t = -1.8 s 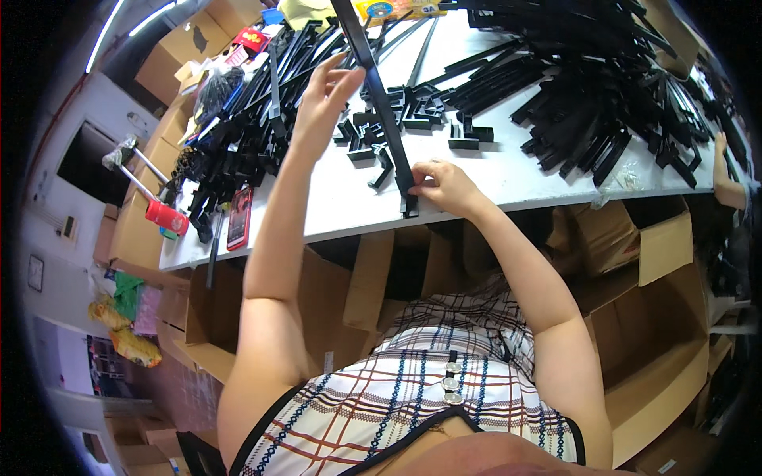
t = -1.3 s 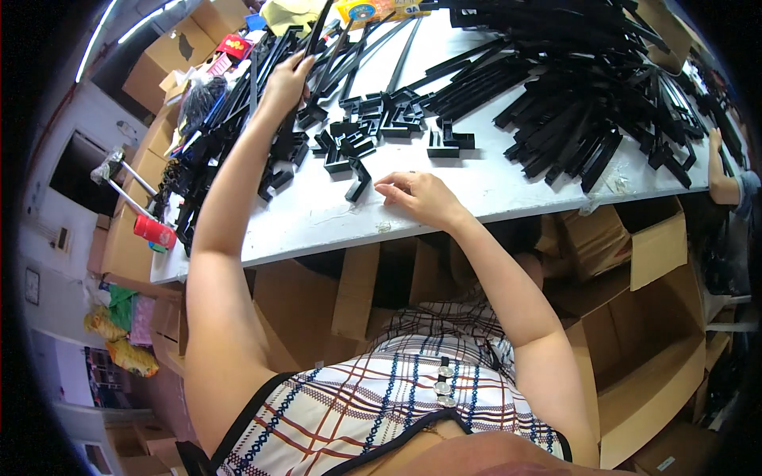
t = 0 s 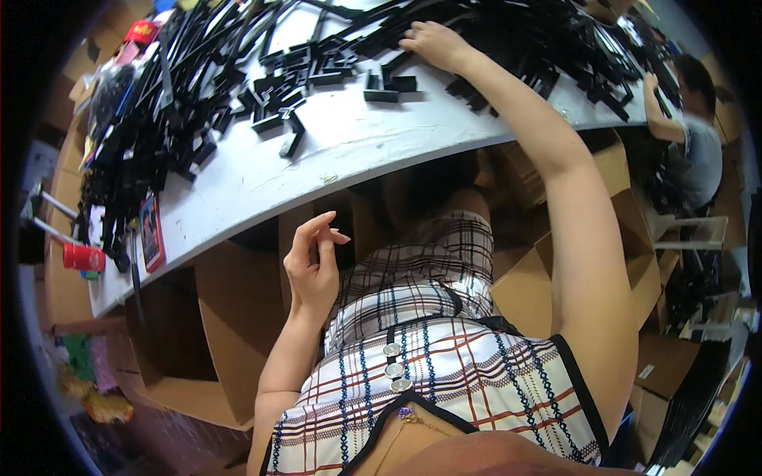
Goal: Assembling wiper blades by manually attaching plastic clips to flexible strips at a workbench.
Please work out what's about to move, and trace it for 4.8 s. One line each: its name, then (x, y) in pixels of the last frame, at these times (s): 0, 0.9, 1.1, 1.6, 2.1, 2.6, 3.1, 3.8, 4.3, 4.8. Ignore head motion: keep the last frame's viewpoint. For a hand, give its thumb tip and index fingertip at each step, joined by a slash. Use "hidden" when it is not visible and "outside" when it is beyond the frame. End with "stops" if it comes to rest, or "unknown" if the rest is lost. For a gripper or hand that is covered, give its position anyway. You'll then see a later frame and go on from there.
black plastic strip: hidden (329, 218) (337, 218) (382, 221) (308, 212) (200, 201) (200, 197) (201, 190) (130, 197) (207, 182)
black plastic strip: hidden hidden (535, 87) (502, 122) (439, 165) (336, 243) (333, 241) (339, 251) (363, 241) (347, 240)
left hand: (326, 232)/(332, 214) (326, 203)/(342, 189) (334, 205)/(349, 196) (377, 225)/(390, 226) (294, 196)/(320, 203) (120, 190)/(135, 187) (124, 181)/(136, 181) (126, 151)/(142, 152) (75, 192)/(87, 204) (127, 158)/(147, 160)
right hand: (419, 45)/(405, 41) (504, 75)/(518, 72) (529, 80)/(546, 82) (520, 85)/(499, 82) (477, 114)/(453, 105) (354, 267)/(363, 283) (353, 264)/(360, 277) (356, 271)/(367, 280) (380, 269)/(384, 265) (367, 270)/(369, 267)

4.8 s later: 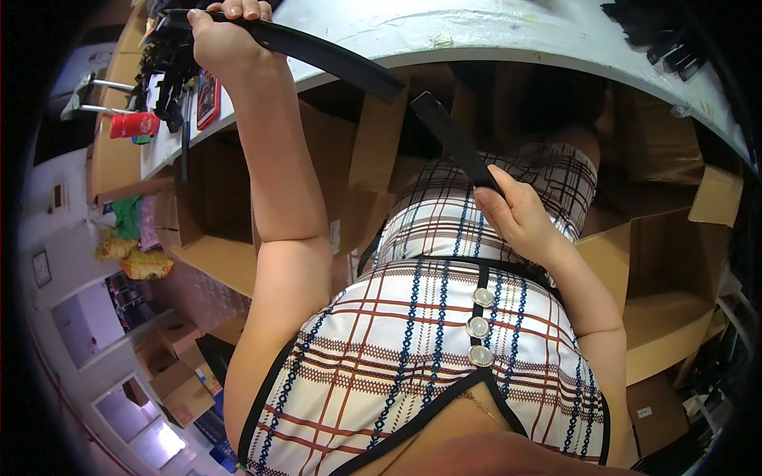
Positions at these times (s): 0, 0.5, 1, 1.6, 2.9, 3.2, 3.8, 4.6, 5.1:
black plastic strip: (292, 42) (301, 42) (308, 36) (309, 35) (230, 27) (361, 42) outside outside outside
black plastic strip: (460, 149) (456, 148) (456, 147) (452, 157) (461, 108) (576, 4) hidden hidden hidden
black L-shaped plastic clip: outside outside outside outside outside outside (457, 2) (425, 19) (426, 20)
left hand: (184, 19)/(211, 17) (183, 14)/(210, 7) (188, 5)/outside outside (121, 56)/(124, 42) (333, 75)/(329, 38) unknown
right hand: (473, 195)/(475, 190) (466, 194)/(468, 190) (469, 192)/(469, 188) (468, 198)/(470, 200) (521, 164)/(540, 155) unknown

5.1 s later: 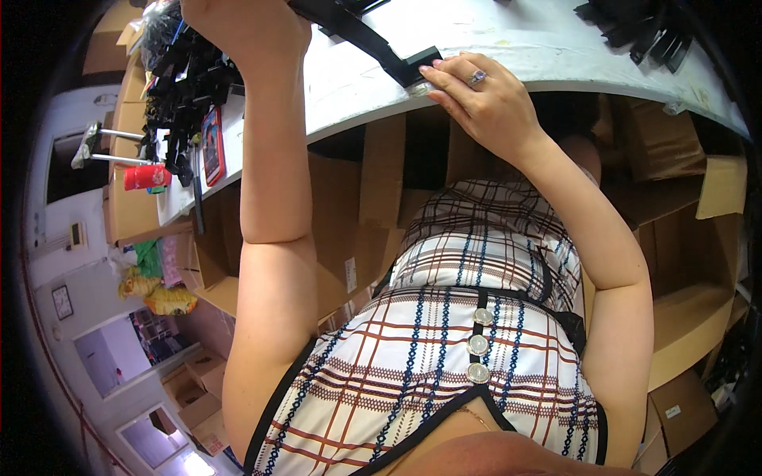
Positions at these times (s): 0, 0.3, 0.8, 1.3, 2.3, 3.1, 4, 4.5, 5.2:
black plastic strip: (333, 19) (343, 26) (329, 17) (340, 20) (282, 20) (330, 9) (345, 35) (324, 4) hidden
black L-shaped plastic clip: (410, 68) (409, 70) (407, 72) (408, 71) (393, 71) (391, 84) (390, 91) (395, 84) hidden
right hand: (431, 94)/(428, 70) (432, 96)/(428, 71) (427, 97)/(426, 74) (429, 93)/(422, 70) (405, 55)/(395, 42) (397, 66)/(394, 54) (398, 75)/(398, 61) (401, 72)/(401, 61) (377, 49)/(383, 45)

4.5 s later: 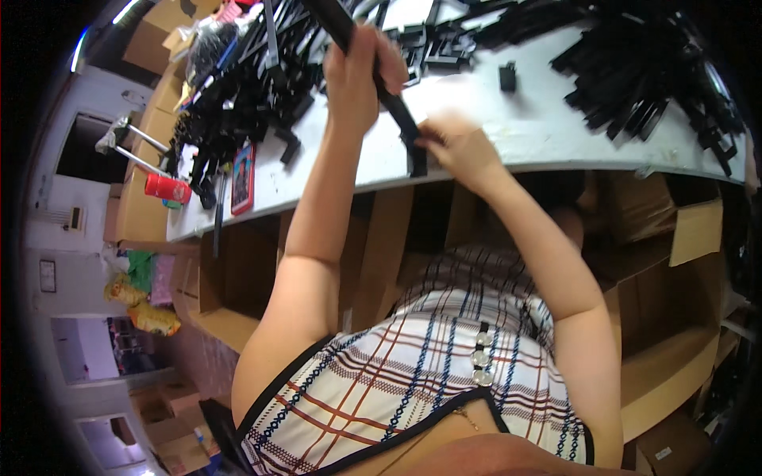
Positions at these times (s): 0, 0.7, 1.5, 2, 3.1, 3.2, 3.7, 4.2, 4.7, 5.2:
black plastic strip: hidden hidden hidden hidden (490, 71) (481, 74) (380, 147) (343, 184) (343, 184) (399, 204)
black plastic strip: hidden hidden hidden hidden (620, 100) (626, 94) (543, 141) (445, 240) (438, 241) (518, 208)
black plastic strip: hidden hidden hidden (530, 77) (524, 114) stops
left hand: (340, 37)/(367, 46) outside (409, 202)/(414, 187) (452, 203)/(461, 194) (491, 86)/(474, 88) (481, 93)/(471, 95) (365, 120)/(385, 119) (287, 153)/(304, 148) (299, 144)/(318, 142) (364, 216)/(339, 222)
right hand: (419, 142)/(420, 133) (404, 121)/(407, 118) (553, 59)/(536, 50) (530, 114)/(513, 101) (620, 78)/(625, 92) (624, 81)/(623, 95) (557, 163)/(531, 153) (449, 264)/(443, 254) (453, 259)/(444, 268) (537, 224)/(538, 228)

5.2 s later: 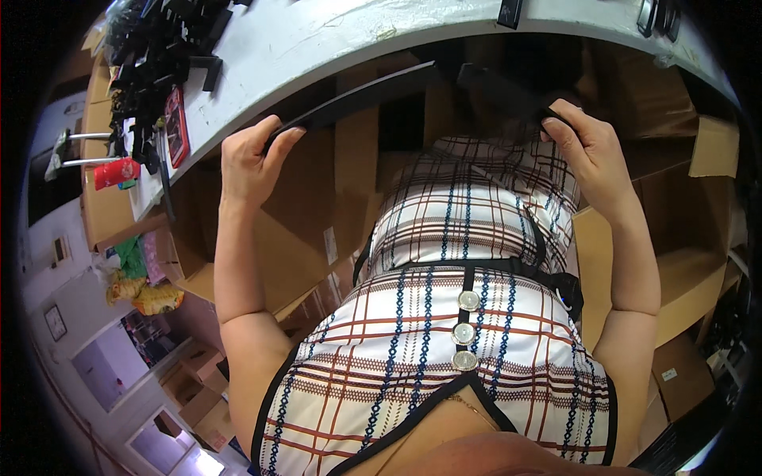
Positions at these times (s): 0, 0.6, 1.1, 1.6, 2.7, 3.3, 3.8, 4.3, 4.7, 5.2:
black plastic strip: (345, 104) (345, 104) (351, 107) (352, 139) (350, 126) (153, 80) (168, 83) outside outside outside
black plastic strip: (514, 98) (510, 97) (503, 103) (504, 144) (508, 114) hidden hidden hidden hidden hidden
black L-shaped plastic clip: outside outside outside outside outside outside (318, 10) (400, 9) (390, 9) (391, 9)
left hand: (300, 128)/(271, 142) (288, 128)/(268, 141) (291, 129)/(268, 138) (314, 147)/(278, 146) (330, 146)/(302, 136) (82, 89)/(124, 41) (107, 88)/(153, 51) unknown
right hand: (545, 122)/(543, 127) (551, 120)/(544, 119) (546, 121)/(538, 118) (542, 159)/(550, 148) (583, 120)/(593, 102) outside (369, 4)/(353, 5) (445, 28)/(424, 17) (435, 41)/(416, 19) (435, 44)/(415, 19)

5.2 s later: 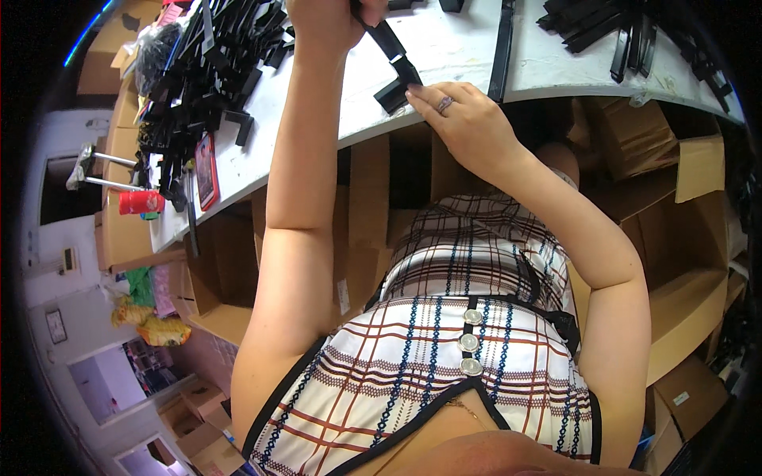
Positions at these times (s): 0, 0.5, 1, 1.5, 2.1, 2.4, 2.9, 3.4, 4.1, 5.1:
black plastic strip: (376, 26) (365, 16) (378, 27) (392, 37) (358, 12) outside (323, 4) hidden hidden hidden
black L-shaped plastic clip: (399, 87) (398, 91) (394, 93) (402, 95) (394, 96) (383, 99) (353, 112) hidden hidden hidden
black plastic strip: (502, 48) (502, 48) (502, 48) (502, 48) (502, 48) (502, 48) (502, 48) (502, 48) (502, 48) (448, 138)
left hand: outside outside outside outside outside/(367, 11) outside/(349, 25) (336, 19)/(351, 14) outside (364, 100)/(367, 89) (436, 115)/(446, 101)
right hand: (433, 114)/(417, 93) (434, 115)/(418, 95) (434, 118)/(410, 95) (434, 119)/(420, 98) (429, 120)/(412, 98) (417, 123)/(403, 101) (446, 178)/(421, 161) (534, 220)/(521, 206) (507, 150)/(481, 132) (454, 257)/(428, 250)

